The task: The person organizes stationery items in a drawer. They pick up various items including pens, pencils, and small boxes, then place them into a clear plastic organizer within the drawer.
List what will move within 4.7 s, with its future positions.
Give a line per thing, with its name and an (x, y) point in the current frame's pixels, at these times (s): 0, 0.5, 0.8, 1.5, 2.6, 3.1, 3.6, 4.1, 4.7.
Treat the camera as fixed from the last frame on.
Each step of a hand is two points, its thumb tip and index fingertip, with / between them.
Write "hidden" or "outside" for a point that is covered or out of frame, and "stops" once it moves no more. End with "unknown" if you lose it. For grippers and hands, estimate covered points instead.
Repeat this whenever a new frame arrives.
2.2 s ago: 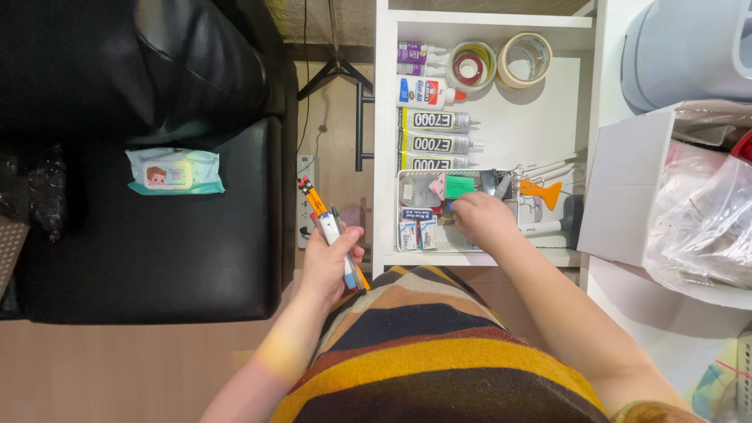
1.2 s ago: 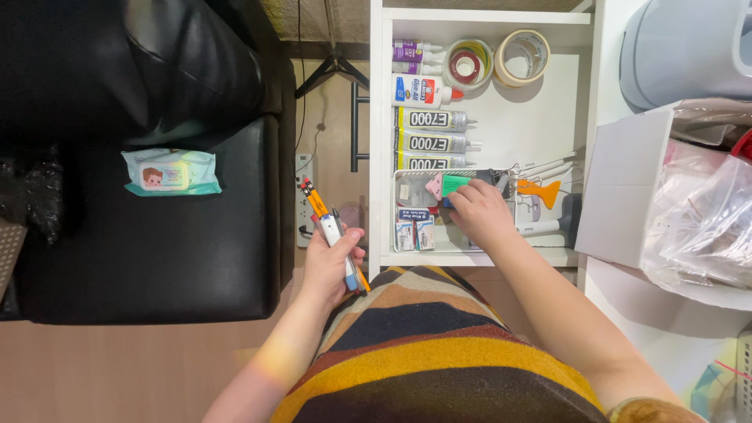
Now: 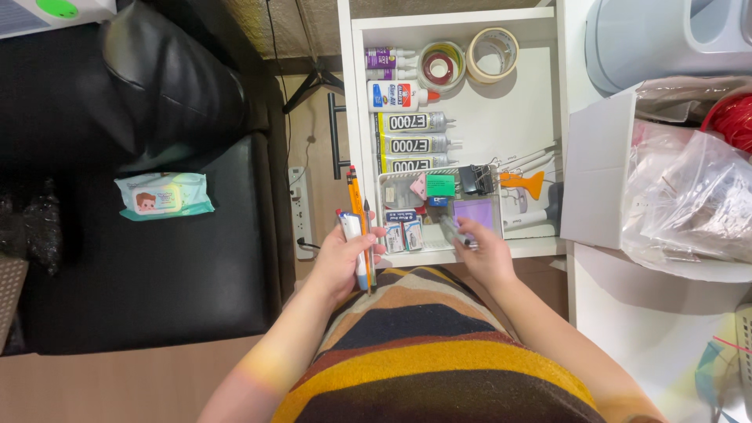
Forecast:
orange pencil: (361, 227) (359, 233) (363, 235) (414, 228) (425, 247) (528, 183) (469, 226) (462, 216) (464, 219)
orange pencil: (358, 233) (357, 236) (361, 237) (408, 229) hidden (382, 227) (381, 225) (386, 227) (391, 215)
white and blue correction pen: (356, 247) (355, 248) (358, 248) (398, 244) (407, 245) (368, 242) (363, 245) (368, 243) (378, 232)
thin dark gray pen: (370, 237) (368, 240) (372, 241) (420, 253) hidden (453, 228) hidden hidden hidden
red and clear pen: (345, 230) (343, 231) (348, 233) (394, 232) (402, 235) (360, 231) (354, 232) (357, 232) (371, 239)
left hand: (376, 237)/(371, 222) (377, 241)/(370, 229) (380, 240)/(374, 225) (417, 253)/(421, 234) (422, 258)/(422, 246) (386, 241)/(379, 228) (383, 239)/(375, 225) (387, 236)/(378, 223) (395, 220)/(387, 200)
right hand: (452, 241)/(459, 233) (459, 242)/(460, 229) (463, 220)/(475, 209) (450, 226)/(451, 219) (456, 217)/(456, 211) (515, 189)/(509, 183) (435, 241)/(437, 243) (441, 228)/(445, 230) (436, 229)/(441, 225)

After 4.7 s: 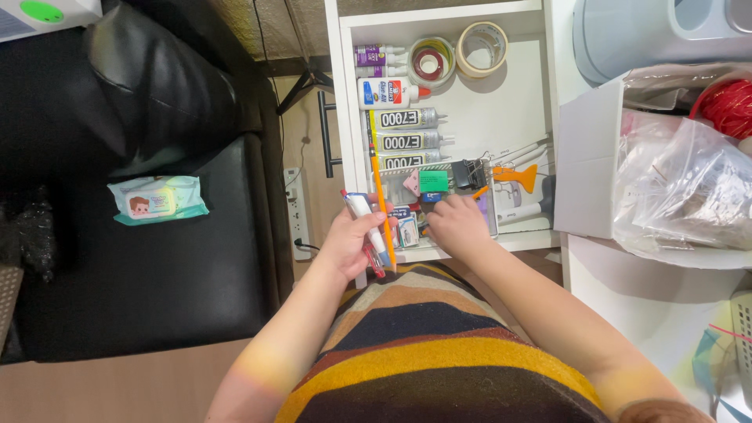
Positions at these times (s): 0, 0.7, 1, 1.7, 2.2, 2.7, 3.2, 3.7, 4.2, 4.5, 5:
orange pencil: (383, 210) (381, 205) (432, 203) (446, 211) (441, 201) (449, 194) stops
white and blue correction pen: (370, 228) (380, 228) (361, 233) (355, 242) (372, 231) (409, 227) (423, 226) (442, 243) hidden hidden hidden
red and clear pen: (363, 235) (374, 240) (357, 243) (348, 249) (363, 241) (396, 236) (408, 238) (390, 238) (388, 240) (398, 241) (443, 226)
left hand: (387, 216)/(379, 196) (396, 221)/(384, 203) (375, 222)/(364, 205) (359, 225)/(354, 214) (379, 224)/(371, 208) (412, 220)/(410, 206) (420, 224)/(419, 217) (390, 220)/(371, 204) (383, 221)/(364, 207) (390, 220)/(389, 213) (423, 218)/(416, 208)
right hand: (430, 225)/(435, 220) (410, 243)/(406, 228) (471, 206)/(464, 201) (465, 201)/(462, 201) (449, 199)/(451, 186) (417, 233)/(421, 206) (413, 250)/(411, 234) (456, 244)/(462, 242) (436, 232)/(440, 234) (454, 215)/(450, 204) (458, 232)/(455, 224)

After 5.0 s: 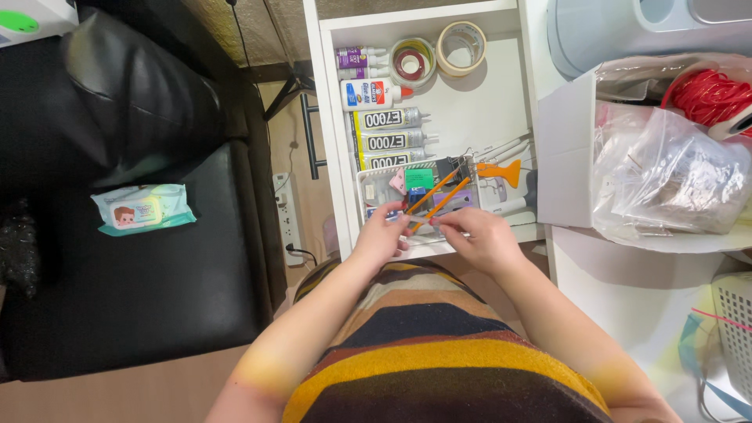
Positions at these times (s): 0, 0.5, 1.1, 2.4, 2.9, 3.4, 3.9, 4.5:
orange pencil: (441, 204) (441, 204) (461, 186) (479, 198) (497, 220) (474, 217) (443, 205) (390, 204)
orange pencil: (434, 190) (434, 190) (447, 182) (461, 179) (488, 206) (470, 200) (436, 187) (388, 200)
white and blue correction pen: hidden (432, 233) (432, 233) (432, 233) (436, 239) (421, 226) (405, 213) hidden
gray marker pen: hidden hidden hidden (469, 185) hidden hidden hidden (393, 198)
red and clear pen: (428, 222) (412, 204) hidden hidden hidden (465, 204) (434, 193) hidden
left hand: (408, 215)/(401, 206) (396, 224)/(397, 216) (442, 208)/(442, 179) (443, 178)/(442, 164) (425, 231)/(442, 199) (436, 221)/(437, 213) (386, 196)/(375, 177) (359, 166)/(374, 165)
right hand: (441, 227)/(438, 220) (435, 211)/(436, 198) (454, 201)/(467, 171) (448, 207)/(444, 203) (468, 229)/(476, 224) (454, 225)/(460, 219) (431, 217)/(437, 208) (400, 221)/(403, 193)

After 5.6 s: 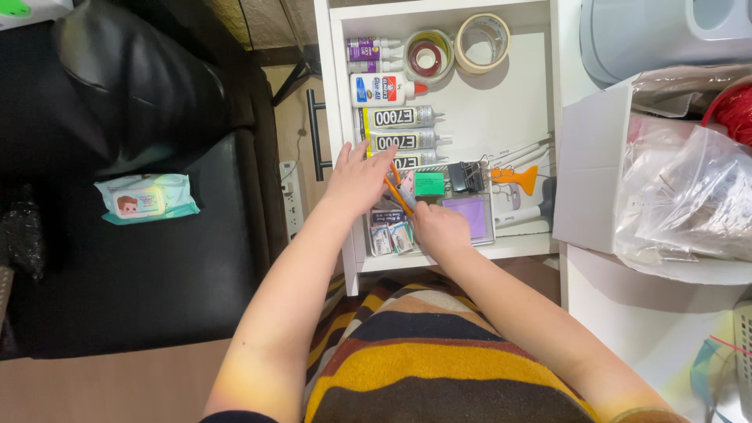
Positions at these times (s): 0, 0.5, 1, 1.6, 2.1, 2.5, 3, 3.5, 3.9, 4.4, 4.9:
orange pencil: (402, 203) (406, 205) (404, 205) (402, 207) (398, 205) (396, 202) (382, 182) (403, 201) (407, 207) (416, 212) (416, 194)
orange pencil: (401, 188) (403, 198) (400, 201) (399, 202) (394, 199) (393, 195) (396, 195) (400, 195) (405, 202) (414, 208) (415, 189)
white and blue correction pen: hidden hidden hidden (413, 203) (414, 204) (419, 203) (426, 203) (433, 202) stops
gray marker pen: (407, 197) (410, 200) (410, 201) (409, 204) (407, 202) (404, 194) (409, 198) (414, 201) (412, 200) (436, 194) (410, 208)
left hand: (383, 183)/(394, 148) (387, 174)/(390, 166) (378, 198)/(383, 178) (382, 178)/(384, 172) (310, 156)/(301, 144) (331, 202)/(341, 201) (329, 201)/(332, 202) (374, 208)/(374, 195) (386, 194)/(383, 179) (389, 193)/(397, 187) (395, 186)/(401, 150)
right hand: (416, 217)/(425, 219) (419, 221)/(430, 219) (416, 225)/(425, 214) (416, 229)/(428, 233) (425, 238)/(429, 235) (407, 213)/(407, 203) (383, 184)/(380, 165) (477, 227)/(480, 220) (426, 233)/(436, 222) (431, 232)/(435, 224) (410, 238)/(423, 242)

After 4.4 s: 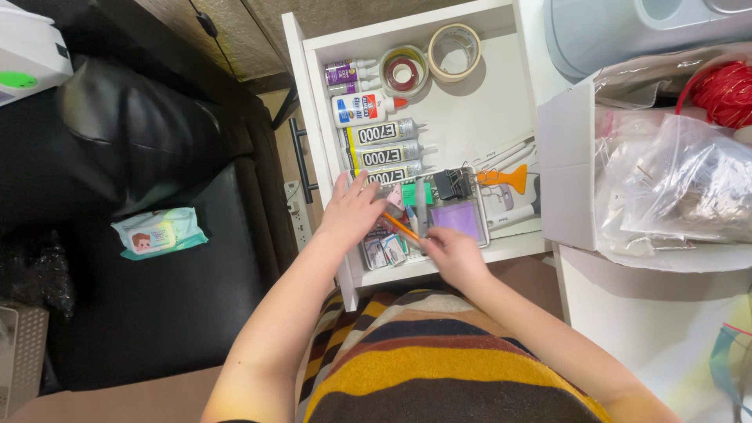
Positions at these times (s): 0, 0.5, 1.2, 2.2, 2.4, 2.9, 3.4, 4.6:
orange pencil: (401, 227) (400, 208) (407, 207) (404, 215) (404, 215) (405, 217) (408, 224) (318, 249)
orange pencil: (398, 223) (399, 204) (406, 201) (415, 205) (416, 201) (405, 211) (410, 223) (317, 244)
white and blue correction pen: (411, 216) (411, 216) hidden hidden hidden hidden hidden (339, 281)
gray marker pen: (422, 206) (398, 221) hidden hidden hidden hidden hidden (317, 263)
red and clear pen: hidden hidden hidden (412, 213) hidden hidden hidden (332, 255)
left hand: (375, 210)/(383, 203) (379, 203)/(381, 168) (396, 206)/(394, 175) (403, 222)/(388, 206) (410, 223)/(389, 206) (405, 235)/(391, 206) (414, 249)/(384, 196) (355, 274)/(347, 248)
right hand: (420, 244)/(424, 235) (403, 250)/(417, 253) (414, 226)/(418, 211) (426, 220)/(427, 202) (415, 204)/(426, 167) (398, 227)/(402, 206) (407, 234)/(402, 219) (394, 218)/(399, 200)

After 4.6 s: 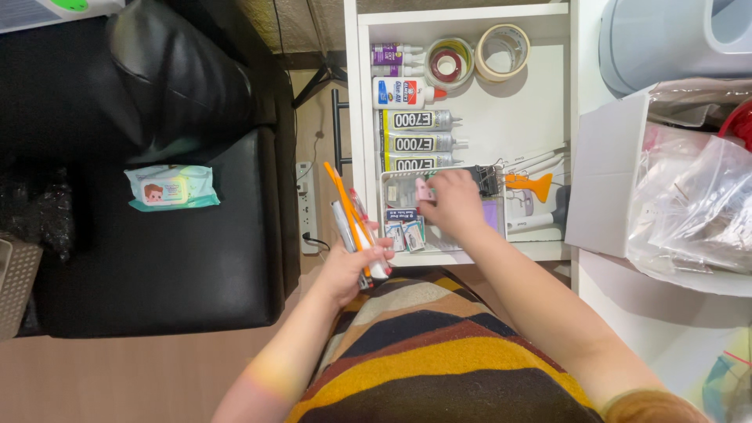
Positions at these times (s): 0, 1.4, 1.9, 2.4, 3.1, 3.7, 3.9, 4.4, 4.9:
orange pencil: (354, 219) (337, 217) (335, 218) (341, 217) (344, 218) (340, 218) (337, 218) (342, 212) (351, 211)
orange pencil: (354, 214) (340, 213) (336, 219) (342, 217) (345, 218) (341, 222) (338, 221) (343, 216) (352, 214)
white and blue correction pen: (369, 254) (358, 249) (354, 253) (359, 251) (360, 251) (356, 253) (353, 252) (359, 250) (367, 247)
red and clear pen: (367, 227) (353, 222) (348, 225) (354, 222) (357, 223) (352, 227) (348, 225) (355, 221) (365, 220)
small pink clip: (423, 190) (490, 172) stops
small green box: (437, 183) (437, 183) (438, 186) (443, 215) (440, 217) (389, 190) stops
small blue box: hidden (433, 204) (433, 204) (433, 204) (433, 204) (433, 204) (433, 204) (460, 215) (489, 226)
left hand: (384, 250)/(376, 225) (370, 240)/(360, 223) (364, 245)/(355, 227) (369, 242)/(361, 225) (371, 242)/(361, 224) (370, 245)/(360, 228) (364, 244)/(355, 227) (371, 242)/(361, 224) (378, 239)/(369, 221)
right hand: (423, 205)/(430, 188) (444, 192)/(446, 189) (450, 186)/(450, 184) (442, 231)/(457, 205) (438, 231)/(455, 203) (373, 204)/(403, 175) (433, 182)/(440, 171) (432, 206)/(437, 200) (493, 239)/(498, 220)

